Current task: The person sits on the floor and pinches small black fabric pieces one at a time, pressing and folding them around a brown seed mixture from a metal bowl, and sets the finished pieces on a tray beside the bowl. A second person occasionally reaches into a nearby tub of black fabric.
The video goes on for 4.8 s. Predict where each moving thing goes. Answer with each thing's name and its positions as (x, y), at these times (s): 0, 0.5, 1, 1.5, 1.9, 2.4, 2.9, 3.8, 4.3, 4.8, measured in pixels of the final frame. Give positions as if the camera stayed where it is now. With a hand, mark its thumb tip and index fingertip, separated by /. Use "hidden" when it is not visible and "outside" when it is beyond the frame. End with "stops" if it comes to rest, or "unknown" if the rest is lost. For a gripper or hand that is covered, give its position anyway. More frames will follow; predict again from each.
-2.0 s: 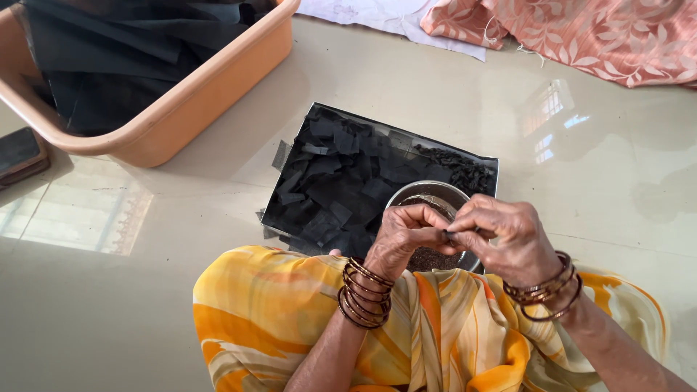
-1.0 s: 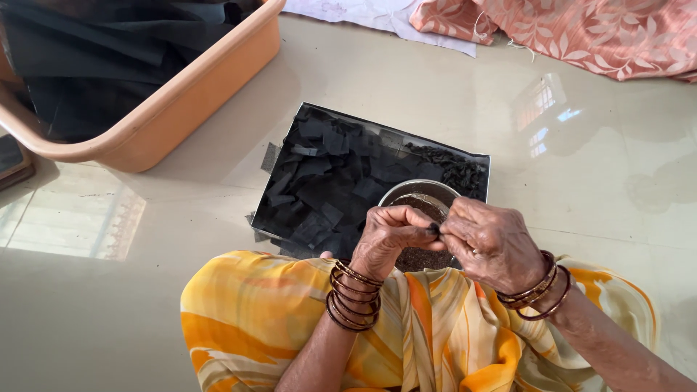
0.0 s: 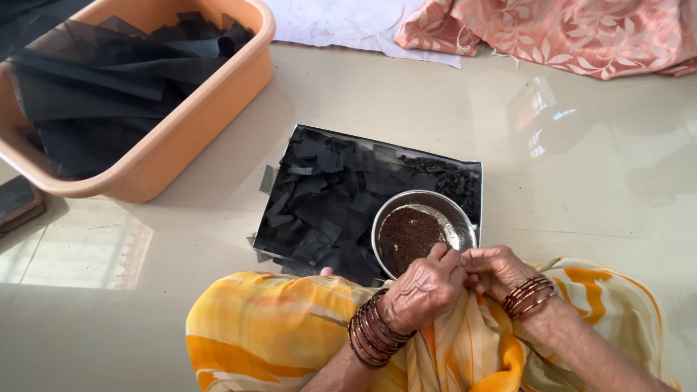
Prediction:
small black fabric piece: (462, 265) (457, 268) (441, 251) (454, 278) (455, 279) (447, 264) (460, 265) (446, 266) (453, 269) (455, 273)
left hand: (450, 283)/(454, 272) (446, 269)/(455, 263) (442, 257)/(437, 259) (448, 279)/(449, 276) (453, 282)/(455, 276) (441, 266)/(438, 265) (458, 270)/(462, 268) (443, 267)/(444, 270) (446, 268)/(447, 273) (454, 280)/(451, 281)
right hand: (466, 262)/(464, 264) (465, 264)/(461, 270) (456, 278)/(442, 244) (464, 284)/(466, 283) (465, 273)/(464, 286) (454, 283)/(449, 256) (465, 267)/(468, 279) (482, 289)/(449, 258) (491, 291)/(460, 263) (472, 283)/(469, 277)

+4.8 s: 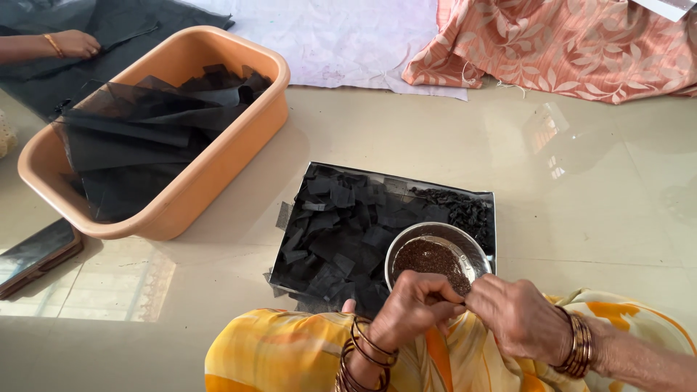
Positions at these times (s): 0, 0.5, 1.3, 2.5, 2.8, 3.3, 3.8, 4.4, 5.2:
small black fabric piece: (465, 304) (464, 285) (473, 297) (463, 303) (453, 295) (458, 317) (460, 305) (447, 297) (454, 300)
left hand: (464, 311)/(461, 313) (447, 289)/(452, 284) (456, 321)/(463, 304) (462, 311)/(459, 313) (451, 294)/(446, 293) (449, 317)/(450, 309) (455, 311)/(452, 306) (442, 300)/(442, 301) (447, 303)/(448, 303)
right hand: (485, 313)/(481, 306) (474, 290)/(474, 268) (479, 290)/(479, 305) (463, 310)/(470, 308) (462, 294)/(456, 301) (463, 313)/(467, 324) (464, 302)/(467, 305) (453, 292)/(456, 300) (460, 296)/(465, 306)

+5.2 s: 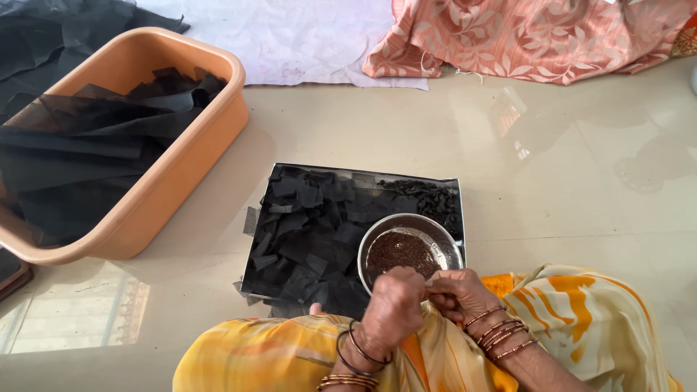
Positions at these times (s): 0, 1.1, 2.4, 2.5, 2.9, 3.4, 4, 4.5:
small black fabric piece: (426, 289) (407, 231) hidden hidden hidden hidden hidden hidden
left hand: (418, 292)/(419, 292) (387, 267)/(395, 245) (354, 258)/(353, 252) (352, 260)/(351, 252) (356, 261)/(354, 253) (352, 258)/(351, 250) (350, 256)/(350, 252) (363, 250)/(359, 237)
right hand: (432, 284)/(437, 293) (406, 229)/(414, 237) (377, 191)/(377, 197) (367, 192)/(375, 199) (369, 195)/(376, 199) (360, 174)/(356, 172) (372, 185)/(370, 185) (383, 255)/(382, 238)

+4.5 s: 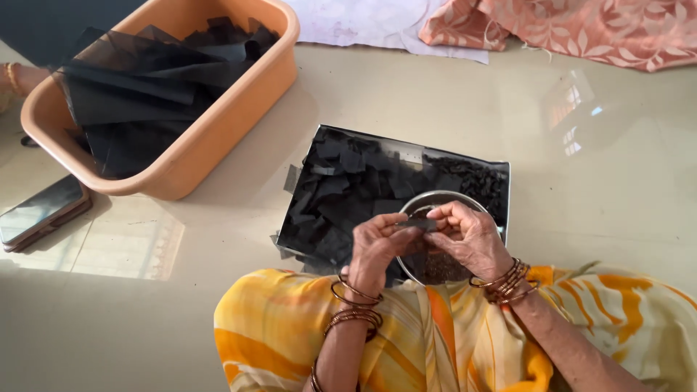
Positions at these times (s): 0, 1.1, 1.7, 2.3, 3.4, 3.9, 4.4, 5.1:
small black fabric piece: (418, 223) (371, 226) (407, 234) (417, 246) (425, 228) (420, 227) (433, 248) (431, 245)
left hand: (412, 229)/(408, 216) (354, 216)/(353, 221) (377, 242)/(381, 208) (402, 235)/(410, 231) (413, 239)/(420, 231) (409, 236)/(413, 227) (425, 256)/(432, 248) (423, 252)/(435, 244)
right hand: (430, 237)/(430, 220) (408, 206)/(399, 215) (423, 219)/(422, 218) (432, 270)/(440, 269) (463, 240)/(460, 238) (461, 252)/(466, 242) (459, 236)/(460, 228) (487, 239)/(484, 241)

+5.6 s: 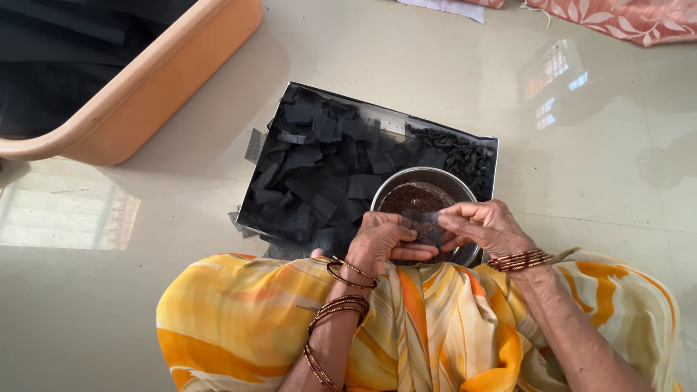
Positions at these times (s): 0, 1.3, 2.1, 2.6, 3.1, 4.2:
left hand: (413, 232)/(424, 231) (409, 221)/(411, 219) (416, 218)/(417, 217) (420, 224)/(417, 222) (414, 221)/(416, 217) (425, 228)/(427, 211)
right hand: (447, 216)/(438, 219) (439, 226)/(433, 224) (451, 224)/(444, 221) (437, 226)/(439, 228) (452, 225)/(446, 222) (448, 224)/(446, 217)

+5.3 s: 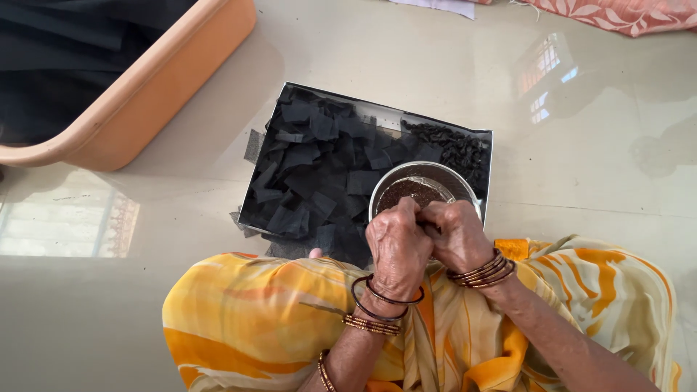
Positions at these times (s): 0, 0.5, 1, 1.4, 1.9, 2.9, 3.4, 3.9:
small black fabric piece: (421, 220) (419, 219) (417, 218) (422, 221) (440, 233) (450, 239) (439, 232) (449, 236)
left hand: (420, 226)/(418, 214) (397, 225)/(394, 207) (412, 216)/(421, 215) (414, 216)/(416, 216) (435, 229)/(431, 232) (440, 250)/(440, 244) (433, 234)/(433, 232) (439, 249)/(456, 227)
right hand: (427, 226)/(421, 219) (404, 246)/(411, 230) (422, 215)/(413, 210) (431, 221)/(423, 214) (446, 233)/(444, 226) (449, 244)/(456, 258) (454, 252)/(443, 218) (451, 233)/(455, 245)

